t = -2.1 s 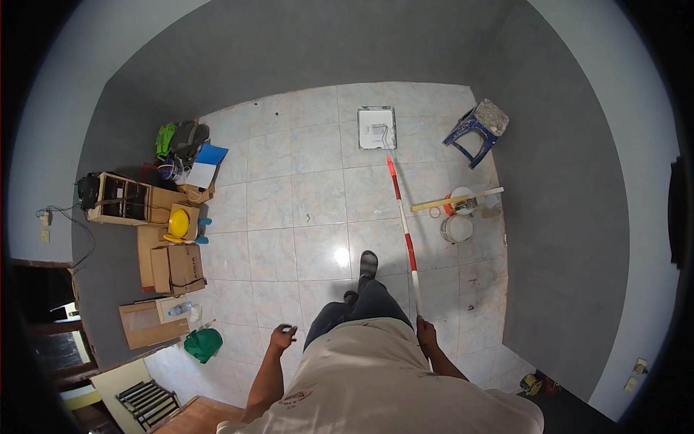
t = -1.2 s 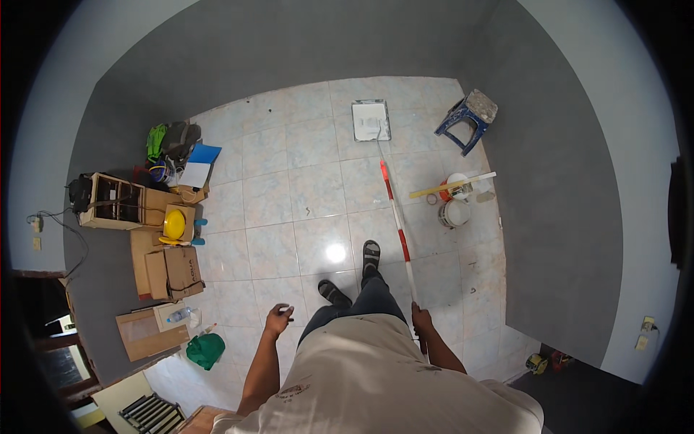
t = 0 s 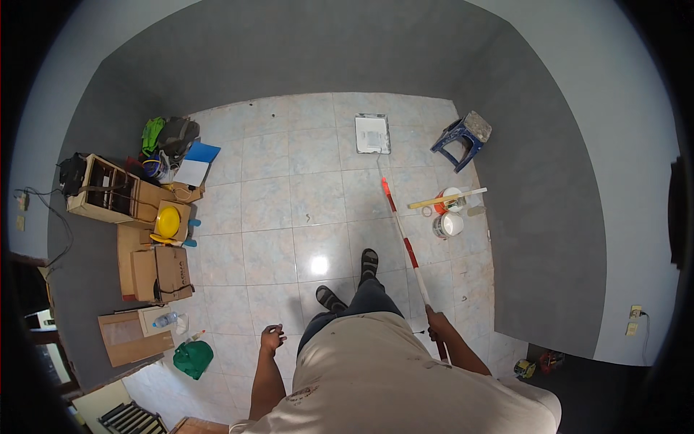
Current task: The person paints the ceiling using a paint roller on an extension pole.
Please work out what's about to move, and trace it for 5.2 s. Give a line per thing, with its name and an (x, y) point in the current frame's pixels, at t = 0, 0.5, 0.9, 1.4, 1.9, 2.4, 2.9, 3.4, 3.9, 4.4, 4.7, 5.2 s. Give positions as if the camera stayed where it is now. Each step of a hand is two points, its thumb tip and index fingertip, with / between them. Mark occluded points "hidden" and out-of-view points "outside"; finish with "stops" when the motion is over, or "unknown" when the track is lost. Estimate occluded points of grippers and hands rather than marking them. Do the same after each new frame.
paint roller on red and white extension pole: (407, 241) (412, 231) (415, 244) (412, 223) (412, 241) (409, 219) (409, 233) (406, 247) (404, 235) (402, 232) (406, 245) (407, 241)
left hand: (281, 325)/(279, 326) (288, 317)/(286, 319) (290, 326)/(287, 329) (287, 314)/(284, 316) (285, 323)/(283, 326) (288, 315)/(286, 318) (289, 328)/(287, 331) (290, 320)/(288, 323) (281, 334)/(280, 337) (282, 325)/(279, 328) (277, 325)/(273, 327) (295, 307)/(291, 311)
right hand: (427, 304)/(430, 323) (434, 288)/(437, 306) (439, 308)/(444, 325) (430, 273)/(434, 289) (434, 304)/(435, 322) (429, 268)/(430, 286) (428, 285)/(430, 303) (424, 305)/(426, 322) (420, 287)/(420, 304) (419, 285)/(421, 302) (422, 305)/(423, 322) (425, 291)/(424, 308)

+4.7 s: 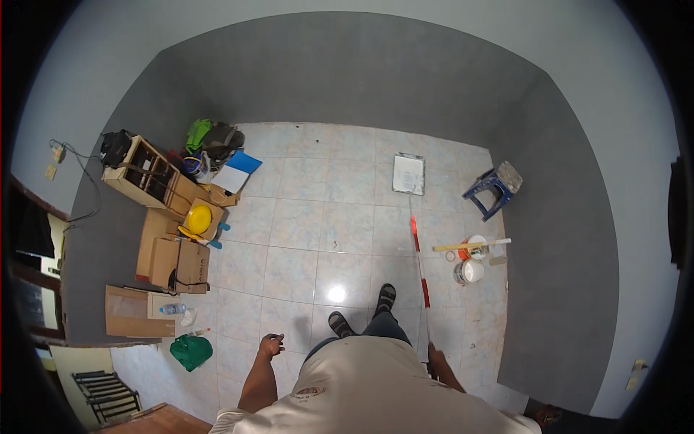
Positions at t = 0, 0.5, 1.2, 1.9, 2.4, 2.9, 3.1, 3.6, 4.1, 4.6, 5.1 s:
paint roller on red and white extension pole: (424, 282) (425, 278) (420, 280) (416, 282) (417, 284) (419, 284) (415, 276) (422, 278) (427, 279) (429, 279) (446, 242)
left hand: (284, 335)/(280, 337) (306, 322)/(301, 325) (305, 323)/(299, 328) (285, 339)/(284, 349) (296, 330)/(292, 335) (297, 335)/(293, 337) (294, 347)/(288, 348) (304, 310)/(298, 311) (336, 299)/(325, 294) (349, 296)/(337, 291) (427, 274)/(420, 270)
right hand: (429, 342)/(426, 359) (434, 329)/(430, 346) (424, 323)/(422, 335) (416, 320)/(411, 330) (418, 322)/(411, 329) (422, 340)/(419, 350) (417, 331)/(411, 345) (421, 348)/(415, 365) (423, 355)/(418, 368) (426, 356)/(421, 369) (437, 357)/(433, 367)

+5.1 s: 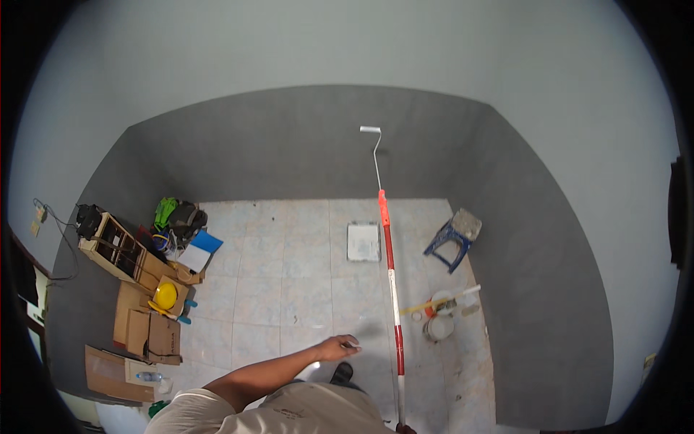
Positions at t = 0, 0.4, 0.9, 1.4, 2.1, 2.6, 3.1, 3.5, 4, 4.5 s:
paint roller on red and white extension pole: (395, 309) (397, 229) (365, 117) (347, 53) (352, 17) (360, 20) (350, 11) stops
left hand: (360, 350)/(357, 345) (389, 326)/(386, 304) (353, 213)/(344, 177) (338, 76)/(352, 84) (347, 30)/(364, 37) unknown
right hand: (399, 422)/(398, 431) (389, 368)/(387, 369) (350, 285)/(353, 289) (324, 213)/(322, 228) (342, 216)/(335, 226) (341, 200)/(335, 205) (333, 189)/(327, 193) (326, 182)/(323, 184) (327, 167)/(323, 170) (336, 176)/(329, 186)

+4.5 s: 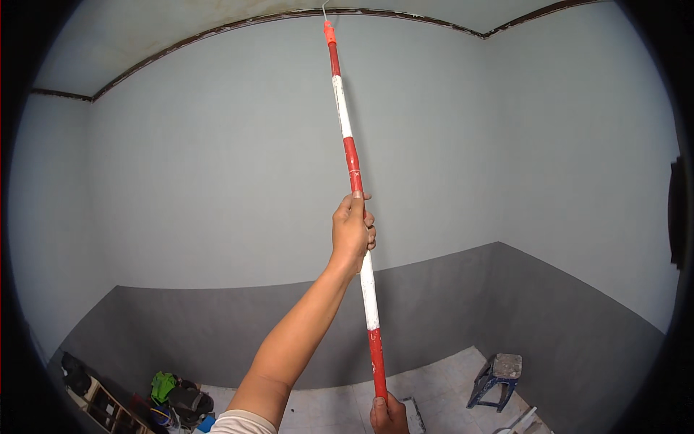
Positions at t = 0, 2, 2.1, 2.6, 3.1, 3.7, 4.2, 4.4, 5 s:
paint roller on red and white extension pole: (354, 171) (351, 164) (352, 166) (366, 172) (359, 170) (351, 157) (358, 170) (371, 188) (386, 217)
left hand: (359, 193)/(372, 200) (371, 265)/(359, 252) (378, 276)/(365, 261) (408, 348)/(389, 315) (394, 308)/(378, 283) (375, 250)/(365, 235) (402, 310)/(387, 285) (427, 382)/(406, 339) (430, 386)/(420, 356)
right hand: (380, 395)/(371, 405) (357, 429)/(366, 426) outside outside outside (367, 429)/(376, 425) outside outside outside

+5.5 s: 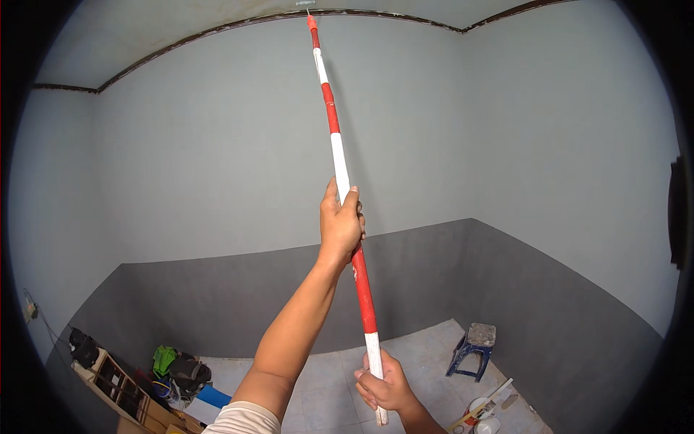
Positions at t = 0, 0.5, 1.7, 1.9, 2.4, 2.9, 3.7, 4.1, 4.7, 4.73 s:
paint roller on red and white extension pole: (331, 107) (330, 109) (339, 104) (333, 105) (326, 112) (325, 116) (343, 111) (360, 113) (333, 120) (333, 120)
left hand: (356, 190)/(350, 179) (353, 187)/(350, 181) (384, 237)/(371, 214) (373, 220)/(362, 201) (355, 196)/(346, 181) (352, 196)/(343, 181) (395, 268)/(372, 232) (437, 322)/(400, 265) (371, 244)/(347, 213) (369, 241)/(346, 211)
right hand: (358, 375)/(367, 369) (354, 362)/(361, 357) outside (371, 427)/(381, 420) (355, 370)/(362, 363) (349, 365)/(357, 358) outside outside outside/(366, 429) (359, 433)/(363, 426)

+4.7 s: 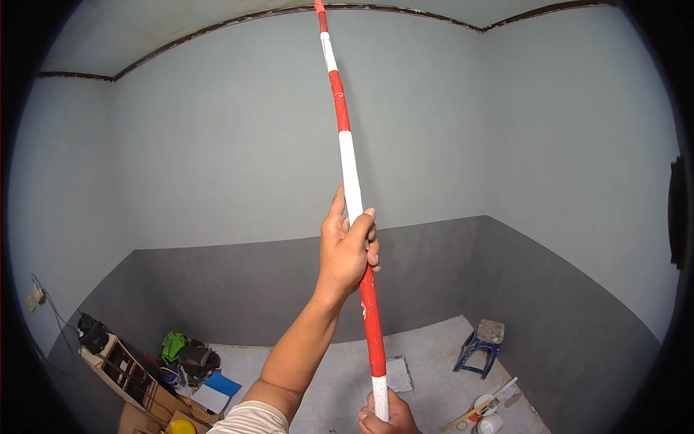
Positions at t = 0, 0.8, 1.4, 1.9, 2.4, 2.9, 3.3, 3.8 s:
paint roller on red and white extension pole: (339, 100) (319, 105) (332, 96) (358, 87) (344, 79) (325, 95) (323, 101) (321, 92)
left hand: (374, 213)/(353, 186) (342, 185)/(333, 165) (369, 232)/(353, 195) (406, 311)/(375, 248) (393, 253)/(368, 209) (354, 195)/(343, 171) (344, 180)/(337, 161) (350, 189)/(344, 169)
right hand: (360, 412)/(365, 404) (327, 350)/(334, 344) outside outside outside (339, 392)/(347, 386) (330, 351)/(336, 345) (338, 388)/(346, 382)

